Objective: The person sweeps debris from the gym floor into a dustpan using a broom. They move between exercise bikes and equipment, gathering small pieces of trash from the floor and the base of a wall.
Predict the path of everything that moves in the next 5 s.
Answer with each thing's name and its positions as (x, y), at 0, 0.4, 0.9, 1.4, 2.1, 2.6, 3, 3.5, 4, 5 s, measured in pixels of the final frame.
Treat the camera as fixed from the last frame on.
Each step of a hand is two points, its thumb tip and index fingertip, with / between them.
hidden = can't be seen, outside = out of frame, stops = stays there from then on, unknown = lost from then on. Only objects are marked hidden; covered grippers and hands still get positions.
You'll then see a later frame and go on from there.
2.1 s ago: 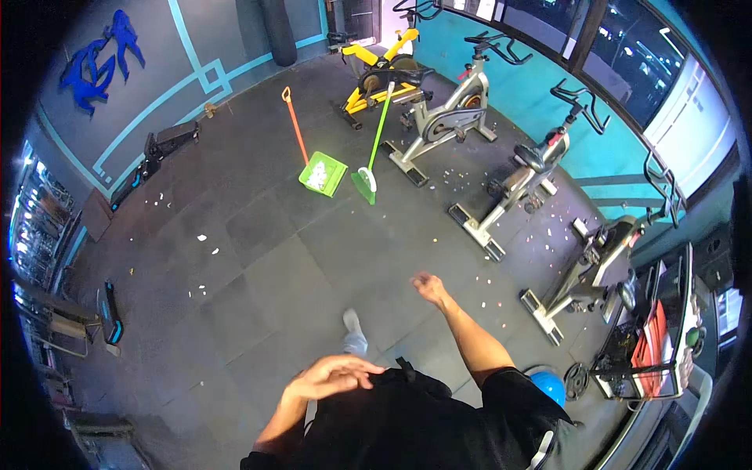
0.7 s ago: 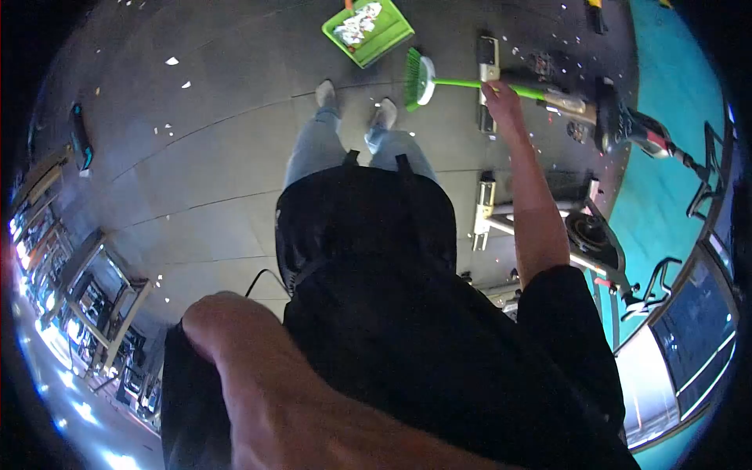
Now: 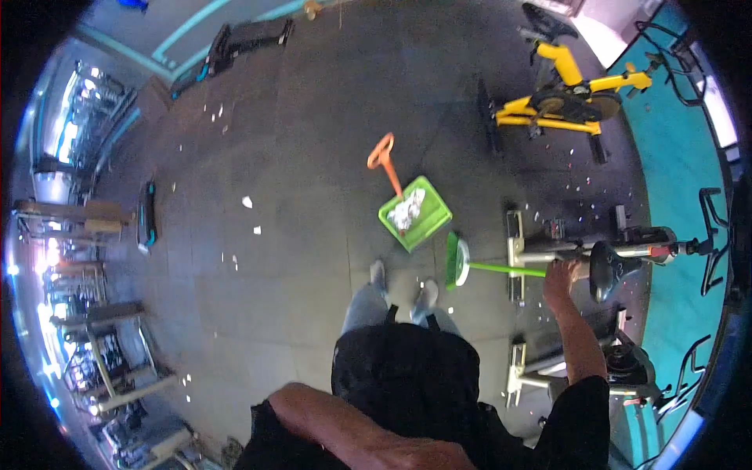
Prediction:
green broom: (491, 268) (492, 250) (487, 222) (611, 122) (665, 93) (658, 84) (639, 61) (644, 79) (647, 85) (659, 93)
green dustpan with orange handle: (412, 211) (412, 211) (412, 211) (415, 210) (475, 158) (532, 167) stops
left hand: outside (318, 358)/(390, 387) (311, 114)/(339, 132) (406, 144)/(402, 151) (494, 44)/(499, 54) (566, 90)/(562, 95) (579, 97)/(576, 100) (591, 95)/(586, 103) (592, 111)/(595, 113) (593, 104)/(593, 114)
right hand: (555, 272)/(559, 263) (536, 303)/(537, 301) (465, 360)/(470, 366) (507, 248)/(503, 260) (611, 170)/(609, 176) (622, 181)/(622, 185) (615, 161)/(614, 166) (627, 175)/(627, 180) (619, 175)/(619, 176) (630, 172)/(630, 177)

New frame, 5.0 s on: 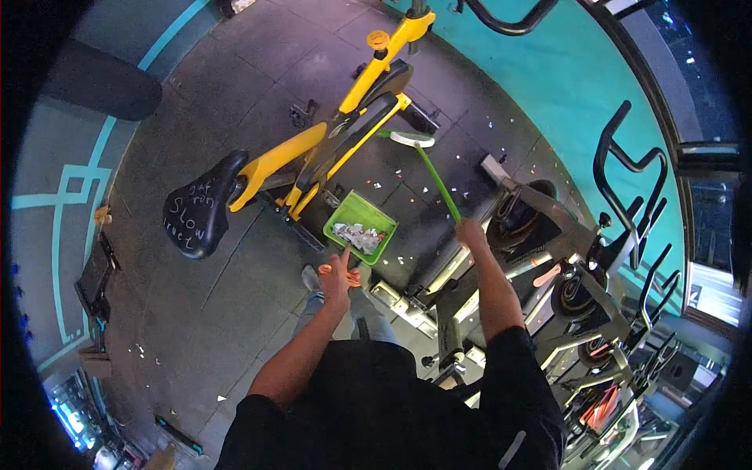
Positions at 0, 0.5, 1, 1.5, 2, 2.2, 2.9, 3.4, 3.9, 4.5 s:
green broom: (432, 174) (432, 180) (401, 231) (402, 264) (419, 243) (409, 265) (483, 203) (483, 173) (493, 184) (499, 205)
green dustpan with orange handle: (358, 229) (354, 230) (352, 237) (352, 248) (359, 256) (362, 257) (409, 200) (434, 153) (453, 160) (463, 163)
left hand: (334, 256)/(348, 252) (340, 253)/(344, 256) (341, 251)/(344, 254) (341, 256)/(343, 264) (335, 268)/(338, 274) (333, 274)/(333, 274) (363, 191)/(362, 195) (403, 130)/(405, 142) (421, 127)/(419, 137) (410, 127)/(409, 132)
right hand: (458, 226)/(463, 224) (467, 232)/(469, 233) (444, 286)/(448, 288) (429, 311)/(431, 311) (437, 307)/(441, 304) (428, 318)/(428, 318) (485, 273)/(486, 271) (486, 220)/(486, 224) (498, 245)/(496, 248) (502, 274)/(500, 272)

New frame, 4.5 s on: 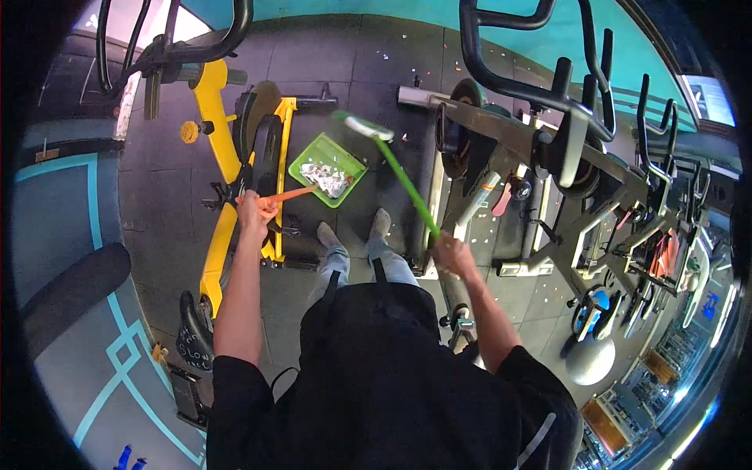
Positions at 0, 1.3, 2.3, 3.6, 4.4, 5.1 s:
green broom: (398, 172) (393, 212) (418, 217) (371, 240) (366, 282) (396, 275)
green dustpan with orange handle: (327, 172) (334, 192) (331, 208) (305, 232) (309, 235) (310, 296)
left hand: (256, 191)/(259, 195) (274, 199)/(282, 207) (270, 211)/(271, 216) (261, 211)/(268, 218) (233, 273)/(234, 272) (240, 342)/(241, 339)
right hand: (438, 242)/(440, 236) (427, 280)/(426, 275) (427, 282)/(430, 278) (392, 308)/(397, 301) (387, 372)/(388, 360) (390, 317)/(394, 318)

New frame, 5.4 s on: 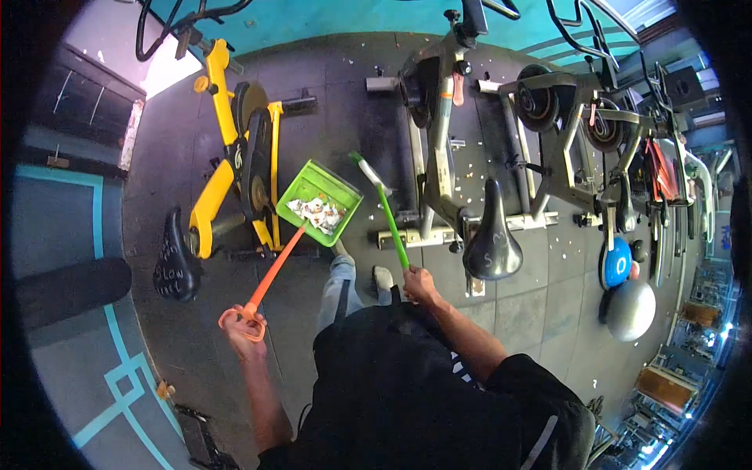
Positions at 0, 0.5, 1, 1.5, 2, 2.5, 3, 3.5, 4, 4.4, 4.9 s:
green broom: (389, 216) (389, 231) (382, 262) (383, 283) (380, 279) (380, 262) (389, 311) (395, 319) (379, 291) (388, 316) (387, 331)
green dustpan with orange handle: (318, 206) (331, 293) (329, 338) (339, 329) (339, 322) (337, 332) (344, 327) (346, 334) (336, 340) (337, 343) (338, 349)
left hand: (230, 311)/(236, 307) (272, 389)/(279, 387) (299, 378)/(304, 377) (306, 357)/(313, 354) (303, 347)/(309, 346) (303, 349)/(312, 347) (303, 360)/(313, 356) (309, 368)/(317, 367) (295, 377)/(304, 374) (300, 386)/(307, 383) (302, 386)/(310, 382)
right hand: (404, 269)/(404, 276) (399, 277)/(401, 280) (399, 302)/(403, 307) (421, 315)/(423, 318) (425, 306)/(428, 302) (433, 284)/(434, 279) (446, 324)/(448, 320) (456, 330)/(451, 322) (431, 303)/(432, 296) (455, 329)/(452, 323) (455, 344)/(454, 342)

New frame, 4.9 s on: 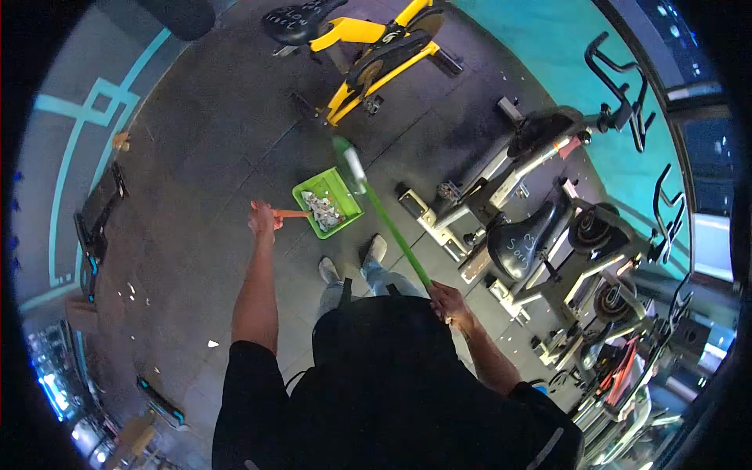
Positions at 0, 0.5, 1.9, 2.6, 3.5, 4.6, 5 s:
green broom: (389, 222) (396, 195) (396, 248) (361, 305) (345, 257) (352, 273) (370, 259)
green dustpan with orange handle: (325, 204) (325, 204) (318, 212) (307, 232) (305, 245) stops
left hand: (262, 201)/(269, 207) (262, 201)/(272, 208) (220, 271)/(227, 273) (218, 302)/(222, 302) (241, 274)/(250, 276) (240, 278)/(251, 284) (243, 271)/(251, 276)
right hand: (432, 286)/(427, 288) (419, 242)/(416, 249) (429, 328)/(426, 325) (379, 371)/(377, 369) (393, 310)/(393, 306) (407, 332)/(399, 333) (395, 314)/(397, 318)

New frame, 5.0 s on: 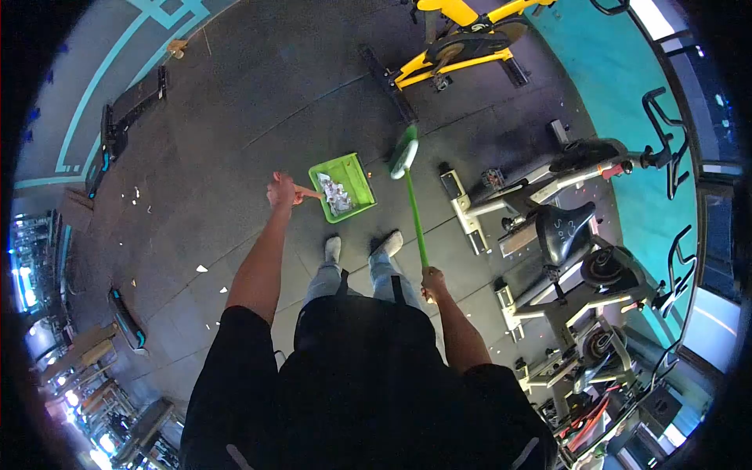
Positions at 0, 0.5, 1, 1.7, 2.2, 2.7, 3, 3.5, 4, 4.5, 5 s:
green broom: (415, 207) (416, 204) (416, 215) (413, 198) (398, 200) (353, 193) (326, 189) (318, 200) (382, 313) (412, 404) (469, 446)
green dustpan with orange handle: (340, 189) (341, 189) (339, 192) (339, 192) (339, 192) (339, 192) (339, 192) (339, 192) (339, 192) (362, 236) (433, 321)
left hand: (283, 175)/(288, 184) (284, 173)/(291, 184) (240, 189)/(267, 192) (396, 420)/(410, 382) outside outside outside (274, 443)/(301, 428) (279, 188)/(281, 185) (299, 339)/(298, 334) (394, 417)/(396, 417)
right hand: (423, 270)/(423, 276) (433, 272)/(431, 281) (434, 282)/(431, 289) (436, 254)/(436, 259) (400, 199)/(403, 191) (327, 205)/(333, 195) (312, 172)/(322, 163) (363, 250)/(378, 245) (356, 398)/(360, 402) (373, 448)/(374, 451) outside

